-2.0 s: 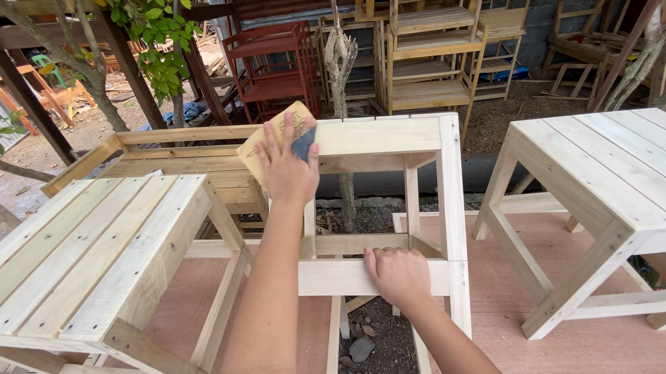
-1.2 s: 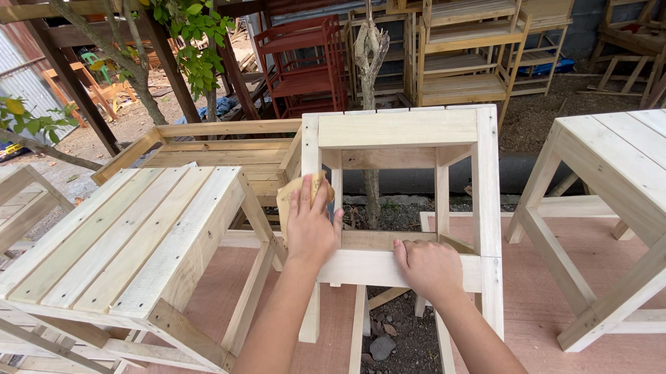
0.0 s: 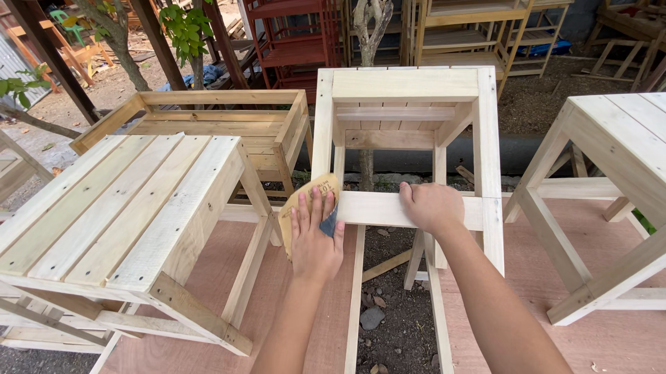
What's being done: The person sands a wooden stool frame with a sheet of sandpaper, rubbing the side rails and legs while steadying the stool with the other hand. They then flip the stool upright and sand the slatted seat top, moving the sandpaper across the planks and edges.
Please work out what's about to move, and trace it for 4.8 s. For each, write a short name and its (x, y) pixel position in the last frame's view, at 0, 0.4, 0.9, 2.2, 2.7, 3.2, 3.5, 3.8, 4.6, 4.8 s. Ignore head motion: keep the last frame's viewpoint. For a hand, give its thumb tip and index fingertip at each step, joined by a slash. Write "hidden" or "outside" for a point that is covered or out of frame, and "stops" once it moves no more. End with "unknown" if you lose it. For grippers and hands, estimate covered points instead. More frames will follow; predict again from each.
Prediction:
sheet of sandpaper: (310, 212) (312, 225) (312, 222) (303, 232) (299, 250) (303, 227) (301, 247) (302, 249) (301, 238) (302, 249)
pale wooden slatted stool: (406, 166) (405, 155) (409, 161) (407, 153) stops
left hand: (340, 219)/(327, 190) (334, 237)/(325, 210) (318, 218)/(311, 200) (346, 243)/(326, 218) (347, 249)/(328, 214) (347, 241)/(323, 220) (351, 243)/(327, 212) stops
right hand: (405, 185)/(412, 207) (403, 170)/(409, 186) (405, 181)/(414, 201) (405, 164)/(412, 181) (404, 156)/(413, 175) (404, 157)/(411, 175) (405, 156)/(415, 180) (405, 158)/(413, 179) (405, 158)/(413, 179) (405, 159)/(417, 184)

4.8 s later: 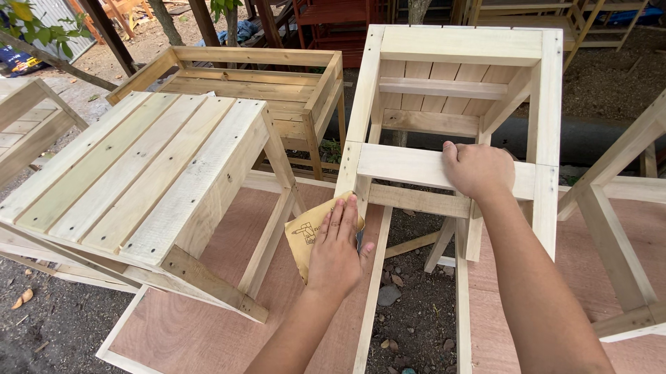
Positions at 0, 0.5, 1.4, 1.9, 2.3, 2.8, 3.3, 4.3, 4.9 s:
sheet of sandpaper: (324, 235) (326, 219) (348, 190) (346, 181) (338, 177) (339, 175) (337, 191) (335, 192) (375, 182)
pale wooden slatted stool: (454, 135) (454, 134) (454, 139) (456, 141) (454, 146) (455, 151) (457, 157) (452, 156) (449, 164)
left hand: (376, 231)/(353, 194) (370, 229)/(353, 193) (351, 201)/(334, 175) (359, 190)/(336, 161) (345, 176)/(331, 153) (350, 173)/(334, 145) (351, 189)/(331, 160) (378, 203)/(364, 166) (425, 194)/(417, 162)
right hand: (451, 144)/(461, 173) (451, 144)/(455, 166) (450, 155)/(455, 176) (450, 161)/(459, 188) (449, 170)/(457, 196) (447, 177)/(459, 205) (446, 187)/(458, 212) (446, 177)/(456, 202) (445, 180)/(453, 202)

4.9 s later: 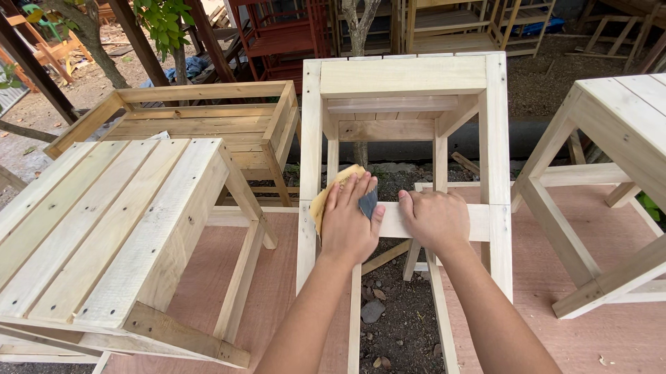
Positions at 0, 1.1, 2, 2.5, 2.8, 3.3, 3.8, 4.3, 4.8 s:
sheet of sandpaper: (341, 199) (351, 225) (294, 173) (295, 222) (302, 148) (304, 136) (351, 233) (376, 212) (437, 200)
pale wooden slatted stool: (404, 175) (405, 180) (406, 180) (403, 156) (407, 167) (410, 173) (404, 170) (403, 180) (406, 219)
left hand: (388, 205)/(377, 177) (387, 223)/(384, 202) (327, 184)/(318, 157) (332, 233)/(310, 204) (332, 151)/(310, 124) (332, 143)/(312, 115) (384, 246)/(382, 220) (315, 170)/(310, 157) (293, 141)/(317, 157)
right hand: (403, 190)/(413, 208) (414, 205)/(421, 219) (410, 208)/(417, 217) (407, 168)/(413, 178) (411, 191)/(418, 200) (415, 198)/(421, 207) (403, 212)/(400, 168) (397, 229)/(409, 220) (457, 234)/(435, 233)

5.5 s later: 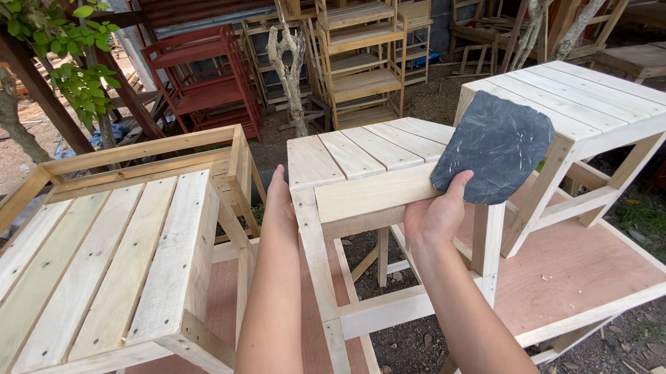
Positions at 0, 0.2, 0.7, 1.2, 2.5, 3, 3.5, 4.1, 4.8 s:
sheet of sandpaper: (493, 146) (499, 150) (480, 110) (418, 81) (463, 140) (527, 144) (501, 175) (481, 177) (502, 171)
pale wooden slatted stool: (390, 229) (389, 232) (383, 208) (355, 198) (423, 217) (417, 212) stops
left hand: (279, 163)/(306, 163) (289, 165)/(309, 155) (276, 182)/(301, 172) (289, 214)/(298, 209) (434, 230)/(430, 238) (470, 235)/(444, 201) (440, 205)/(421, 187) (441, 199)/(442, 175) (485, 196)/(474, 194)
right hand: (471, 173)/(448, 154) (474, 180)/(452, 162) (466, 137)/(442, 127) (414, 105)/(389, 103) (482, 149)/(477, 160) (538, 173)/(533, 163) (470, 208)/(462, 175) (462, 199)/(450, 196) (483, 197)/(468, 176)

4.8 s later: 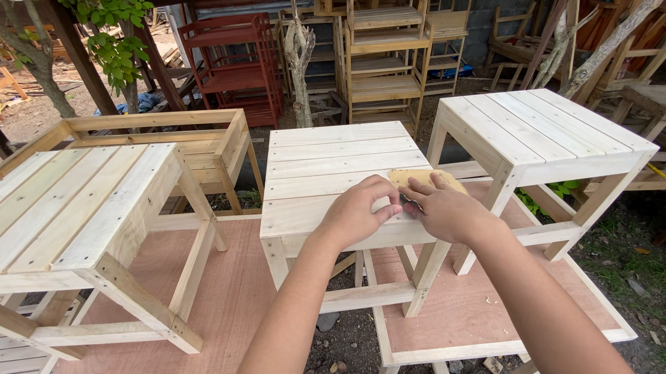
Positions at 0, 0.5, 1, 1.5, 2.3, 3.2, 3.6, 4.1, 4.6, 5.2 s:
sheet of sandpaper: (425, 189) (415, 161) (408, 161) (410, 161) (394, 181) (388, 202) (375, 184) (376, 167) (376, 161) (378, 174)
left hand: (395, 210)/(389, 207) (349, 188)/(335, 173) (345, 189)/(332, 173) (349, 188)/(333, 173) (343, 185)/(328, 168) (338, 186)/(326, 172) (337, 182)/(326, 165) stops
right hand: (407, 212)/(403, 190) (387, 173)/(393, 152) (392, 174)/(401, 154) (383, 173)/(383, 156) (360, 196)/(358, 172) (364, 226)/(360, 196) (348, 203)/(345, 178) (343, 182)/(347, 159) (341, 174)/(346, 154) (349, 192)/(349, 168)

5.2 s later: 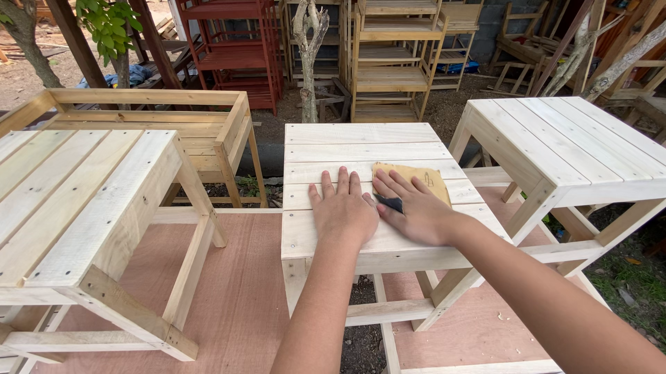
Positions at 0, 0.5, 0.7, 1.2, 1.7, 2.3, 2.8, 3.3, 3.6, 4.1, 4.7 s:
sheet of sandpaper: (410, 188) (408, 179) (427, 220) (430, 227) (426, 223) (427, 222) (421, 204) (410, 190) (404, 172) (411, 189) (399, 165)
right hand: (378, 207)/(376, 177) (372, 195)/(372, 169) (399, 247)/(392, 210) (405, 250)/(393, 212) (400, 248)/(390, 210) (400, 252)/(387, 210) (395, 230)/(384, 196) (383, 213)/(375, 182) (374, 186)/(368, 162) (385, 212)/(376, 183) (365, 178)/(364, 154)

